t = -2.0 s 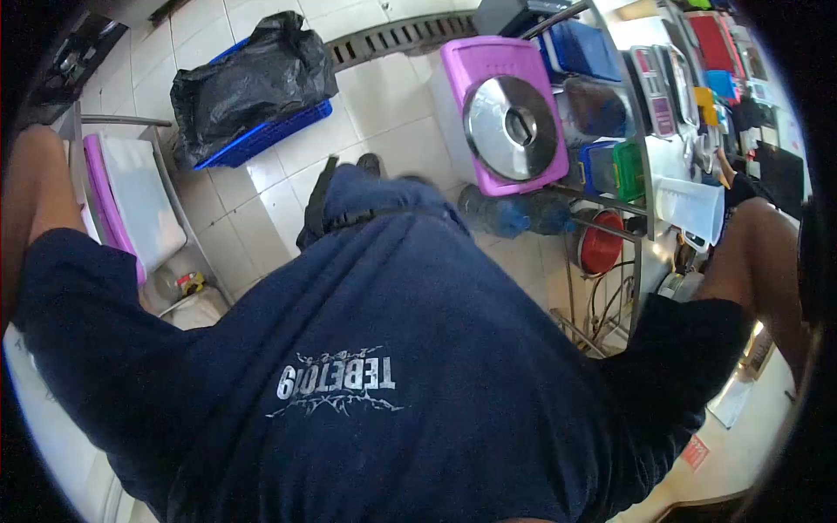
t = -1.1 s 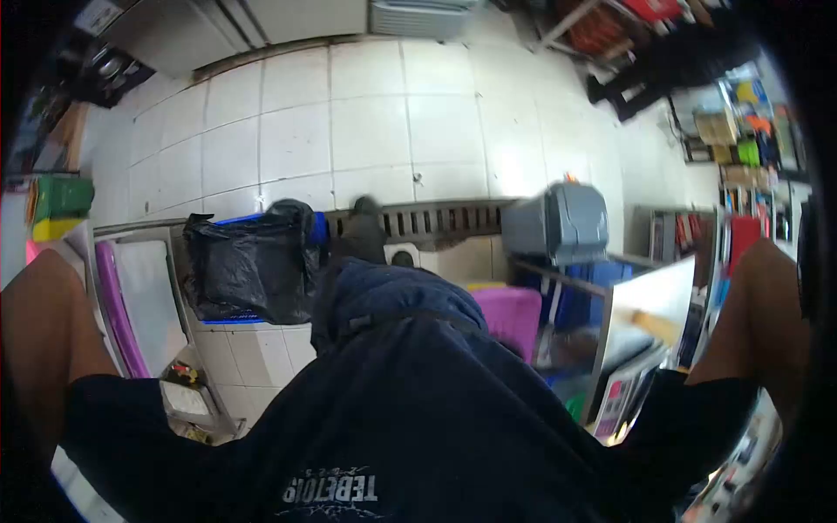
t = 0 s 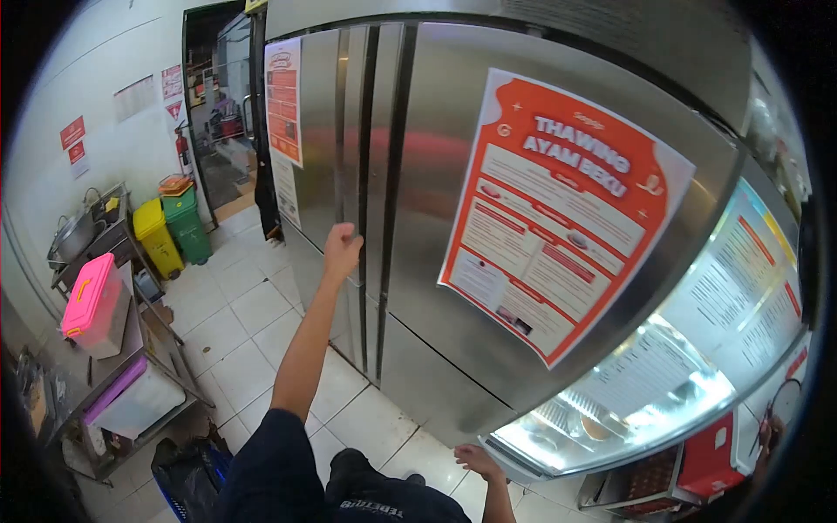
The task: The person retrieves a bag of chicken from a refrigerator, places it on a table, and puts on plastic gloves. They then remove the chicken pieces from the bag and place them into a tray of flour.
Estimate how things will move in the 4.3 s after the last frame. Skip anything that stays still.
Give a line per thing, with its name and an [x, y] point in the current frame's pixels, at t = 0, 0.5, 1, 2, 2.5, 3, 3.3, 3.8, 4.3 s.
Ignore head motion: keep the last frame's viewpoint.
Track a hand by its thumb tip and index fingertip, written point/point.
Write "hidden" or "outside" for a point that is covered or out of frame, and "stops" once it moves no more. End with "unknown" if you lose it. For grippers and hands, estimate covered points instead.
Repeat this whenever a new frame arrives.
stainless steel refrigerator door: [314, 137] [315, 135] [207, 143] [242, 117] [243, 106] [239, 111] [239, 109] [246, 102] hidden
small metal tray: hidden hidden [379, 131] [379, 131] [379, 130] [381, 118] [363, 96] [293, 139] [244, 298]
clear plastic bag of raw chicken: hidden hidden [380, 113] [372, 110] [386, 115] [384, 106] [367, 83] [308, 116] [236, 285]
left hand: [361, 237]/[353, 230] [359, 193]/[348, 186] [206, 246]/[203, 241] [246, 147]/[244, 150] [262, 138]/[260, 138] [266, 144]/[264, 143] [270, 148]/[268, 147] [265, 144]/[278, 141] unknown
right hand: [457, 453]/[456, 452] [366, 340]/[367, 339] [311, 276]/[313, 279] [363, 109]/[371, 110] [379, 111]/[384, 117] [374, 97]/[378, 100] [358, 83]/[358, 85] [287, 113]/[290, 115] [179, 328]/[200, 325]

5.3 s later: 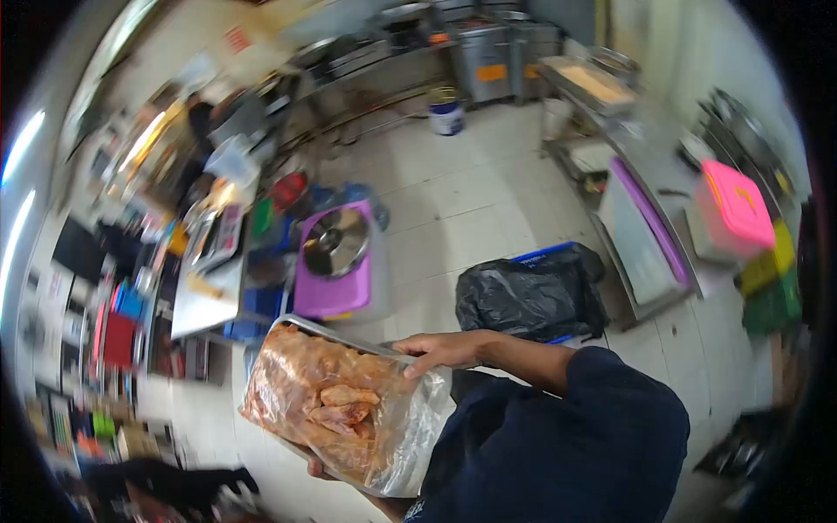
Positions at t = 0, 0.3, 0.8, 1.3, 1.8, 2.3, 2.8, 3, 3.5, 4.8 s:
small metal tray: [347, 405] [359, 428] [361, 392] [461, 382] [647, 314] [687, 245] [687, 232] [688, 229] stops
clear plastic bag of raw chicken: [337, 405] [353, 428] [357, 390] [461, 378] [652, 312] [689, 244] [689, 229] stops
crumpled clear plastic sheet: hidden hidden hidden [662, 170] [662, 170] [662, 170] [655, 177] [658, 171] [664, 107] [543, 40]
right hand: [413, 384]/[400, 378] [432, 428]/[421, 415] [407, 430]/[407, 413] [455, 441]/[473, 419] [625, 362]/[637, 352] [680, 287]/[686, 280] [679, 274]/[679, 283] [680, 276]/[681, 284] [619, 272]/[624, 280] [497, 167]/[499, 173]

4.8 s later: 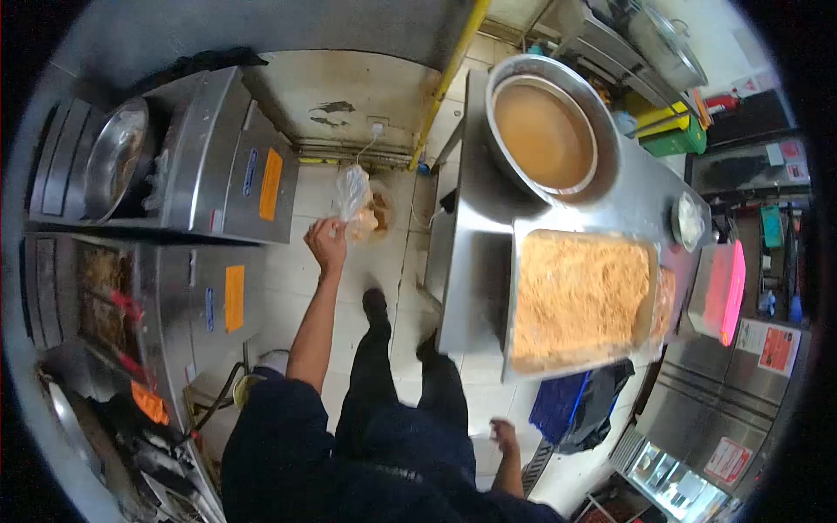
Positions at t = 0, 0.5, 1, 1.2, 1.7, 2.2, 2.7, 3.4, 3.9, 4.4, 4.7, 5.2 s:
crumpled clear plastic sheet: [352, 196] [362, 213] [350, 248] [328, 273] [351, 255] hidden hidden hidden hidden hidden hidden hidden
translucent plastic bucket: [368, 212] [368, 212] [350, 252] [327, 276] [349, 258] [384, 223] stops
left hand: [343, 223]/[339, 219] [358, 241]/[340, 234] [332, 273]/[329, 275] [319, 303]/[315, 304] [338, 286]/[330, 284] [354, 294]/[354, 293] [399, 365]/[397, 359] [596, 396]/[591, 395] [608, 444]/[609, 443] [581, 513]/[580, 511] [580, 510]/[581, 508] outside
right hand: [490, 428]/[489, 423] [458, 466]/[460, 456] [454, 447]/[453, 448] [458, 460]/[456, 459] [460, 459]/[459, 459] [463, 454]/[460, 454] [463, 479]/[460, 478] [574, 442]/[576, 440] [581, 497]/[576, 495] outside/[536, 522] outside outside

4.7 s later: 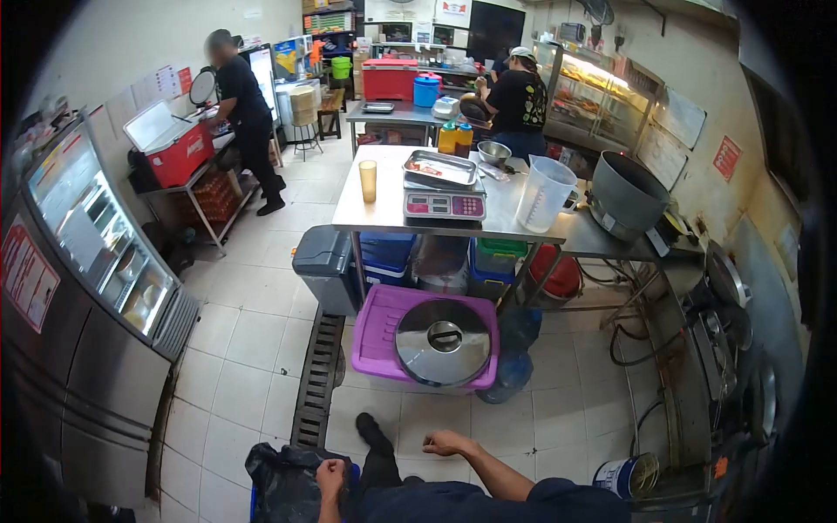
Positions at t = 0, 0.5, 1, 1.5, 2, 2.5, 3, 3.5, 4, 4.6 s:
left hand: [341, 462]/[340, 464] [350, 361]/[347, 367] [548, 441]/[536, 445] [602, 517]/[596, 516] outside unknown
right hand: [425, 450]/[428, 446] [452, 394]/[455, 394] [526, 516]/[525, 516] outside unknown

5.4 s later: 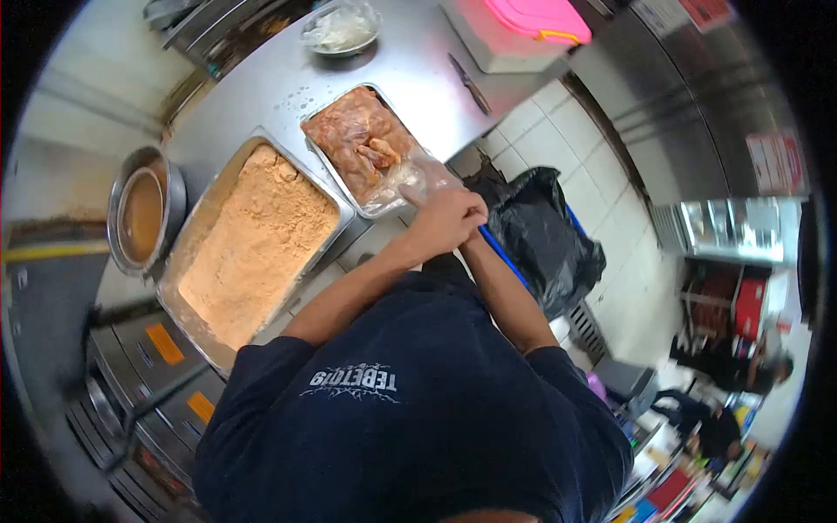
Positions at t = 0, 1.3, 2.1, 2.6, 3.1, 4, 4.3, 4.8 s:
clear plastic bag of raw chicken: [364, 144] [361, 122] [361, 120] [360, 122] [354, 125] [354, 138] [351, 120] [354, 119]
raw chicken piece: hidden hidden hidden [388, 155] [421, 122] [271, 222] stops
left hand: [481, 223]/[479, 216] [348, 135]/[348, 147] [344, 118]/[343, 131] [337, 113]/[336, 125] [334, 122]/[339, 134] [348, 147]/[353, 159] [334, 120]/[334, 133] [329, 117]/[326, 129]
right hand: [407, 193]/[418, 164] [431, 149]/[423, 148] [391, 169]/[386, 153] [396, 153]/[387, 148] [417, 119]/[407, 121] [277, 112]/[289, 122] [396, 146]/[398, 147] [391, 162]/[393, 159]

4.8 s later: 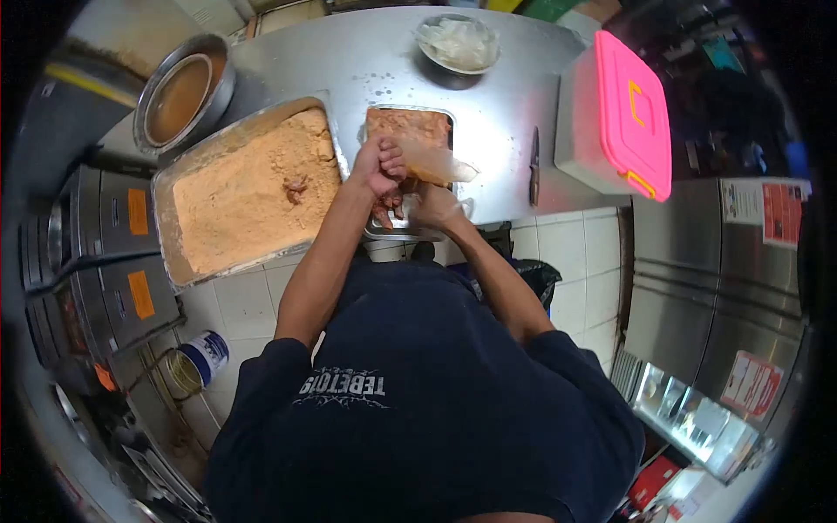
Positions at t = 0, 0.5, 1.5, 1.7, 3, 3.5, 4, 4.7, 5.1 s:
clear plastic bag of raw chicken: [413, 144] [402, 139] [408, 144] [408, 146] [394, 149] [397, 151] [386, 154] [387, 150] [386, 159]
raw chicken piece: [416, 194] [320, 158] [307, 183] stops
raw chicken piece: hidden hidden hidden hidden hidden [392, 214] [429, 209] [272, 211] [272, 211]
left hand: [390, 136]/[380, 148] [392, 186]/[391, 202] [387, 144]/[375, 158] [386, 146]/[376, 161] [377, 156]/[371, 171] [381, 152]/[374, 166] [382, 166]/[375, 182] [386, 208]/[387, 221] [388, 204]/[389, 221]
right hand: [420, 204]/[424, 200] [307, 183]/[317, 164] [389, 209]/[389, 194] [410, 212]/[404, 204] [422, 202]/[416, 198] [384, 219]/[388, 205] [413, 209]/[417, 209] [312, 183]/[306, 157] [361, 161]/[363, 143]

